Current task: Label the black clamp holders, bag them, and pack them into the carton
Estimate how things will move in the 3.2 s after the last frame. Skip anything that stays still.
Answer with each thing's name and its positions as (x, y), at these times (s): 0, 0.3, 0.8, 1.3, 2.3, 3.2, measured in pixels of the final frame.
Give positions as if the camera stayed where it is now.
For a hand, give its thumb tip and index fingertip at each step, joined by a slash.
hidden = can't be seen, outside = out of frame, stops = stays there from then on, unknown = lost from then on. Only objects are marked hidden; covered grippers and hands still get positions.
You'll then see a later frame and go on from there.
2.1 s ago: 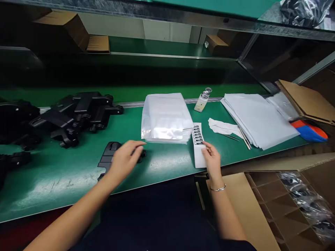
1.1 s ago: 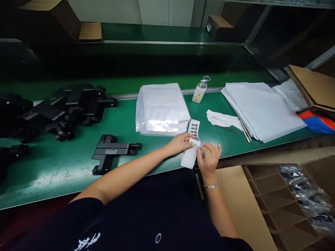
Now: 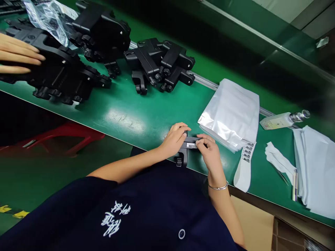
black clamp holder: (186, 146) (185, 146) (186, 146) (187, 145) (227, 145) (242, 157)
small barcode label: (191, 146) (191, 146) (191, 145) (190, 146) (233, 156) (250, 169)
left hand: (184, 133)/(191, 131) (184, 134)/(191, 131) (183, 134)/(190, 130) (182, 153)/(188, 149) (214, 132)/(219, 129) (237, 97)/(234, 100)
right hand: (197, 142)/(197, 148) (196, 141)/(196, 148) (196, 142)/(196, 148) (199, 152)/(199, 138) (232, 168)/(237, 162) (251, 179)/(262, 173)

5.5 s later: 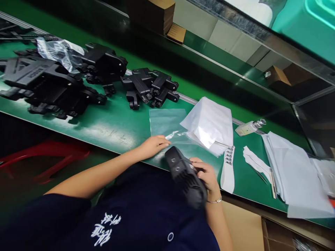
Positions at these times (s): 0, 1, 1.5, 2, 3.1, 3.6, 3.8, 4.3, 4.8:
black clamp holder: (186, 178) (178, 138) (178, 154) (216, 178) outside outside outside hidden hidden
clear plastic bag: (172, 131) (167, 128) (190, 170) (226, 176) outside outside outside outside outside
left hand: (165, 143)/(169, 144) (183, 158)/(192, 154) (176, 155)/(188, 148) (207, 179)/(224, 162) (221, 201)/(242, 199) (211, 192)/(218, 187) (208, 191)/(216, 188) (205, 191)/(212, 187) (206, 192)/(212, 188)
right hand: (191, 170)/(185, 164) (184, 151)/(184, 143) (179, 166)/(173, 160) (220, 191)/(224, 174) outside outside outside outside outside

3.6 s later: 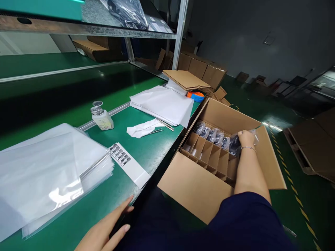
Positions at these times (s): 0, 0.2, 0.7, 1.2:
clear plastic bag: (242, 141) (236, 145) (234, 147) (232, 145)
left hand: (124, 220)/(132, 196) (124, 223)/(132, 199) (120, 229)/(130, 205) (119, 232)/(129, 207)
right hand: (237, 134)/(239, 136) (228, 139)/(232, 139) stops

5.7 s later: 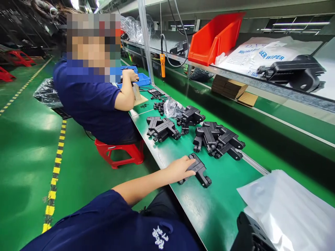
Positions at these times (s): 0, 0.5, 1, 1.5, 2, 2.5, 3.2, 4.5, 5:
black clamp holder: (196, 169) (196, 177) stops
black clamp holder: (164, 127) (164, 125) (193, 151) (199, 167) stops
left hand: (192, 168)/(193, 157) (156, 123)/(150, 118) (186, 156)/(189, 143) (243, 227)/(242, 206) outside/(252, 235) outside/(258, 240) outside/(246, 230) outside outside

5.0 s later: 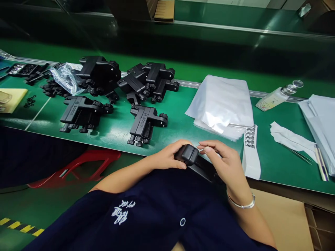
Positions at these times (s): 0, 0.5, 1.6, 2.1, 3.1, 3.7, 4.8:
black clamp holder: (196, 162) (191, 155) (189, 151) (184, 149) (190, 146) (189, 147) (186, 145)
left hand: (189, 171)/(194, 148) (187, 169)/(193, 146) (188, 161)/(194, 139) (180, 156)/(189, 138) (184, 150)/(191, 133) (183, 149)/(191, 132) (179, 142)/(190, 126)
right hand: (204, 148)/(197, 145) (193, 163)/(189, 154) (189, 157)/(189, 139) (184, 154)/(183, 139) (189, 150)/(185, 136) (189, 151)/(184, 137) (181, 144)/(186, 131)

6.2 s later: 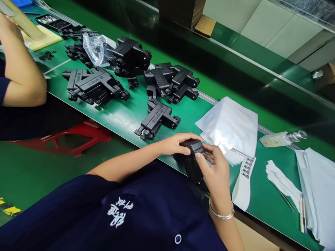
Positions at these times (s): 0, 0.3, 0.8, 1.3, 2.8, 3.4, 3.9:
black clamp holder: (195, 159) (200, 149) (210, 142) (209, 149) (201, 141) (200, 142) (196, 147)
left hand: (194, 155)/(203, 143) (195, 152)/(202, 133) (191, 136)/(197, 117) (197, 134)/(199, 130) (195, 151)/(187, 137) (193, 150)/(191, 134) (190, 155)/(194, 135)
right hand: (196, 153)/(200, 146) (207, 149)/(206, 141) (217, 163)/(224, 146) (207, 160)/(220, 148) (199, 160)/(208, 146) (207, 160)/(207, 152) (217, 157)/(211, 156)

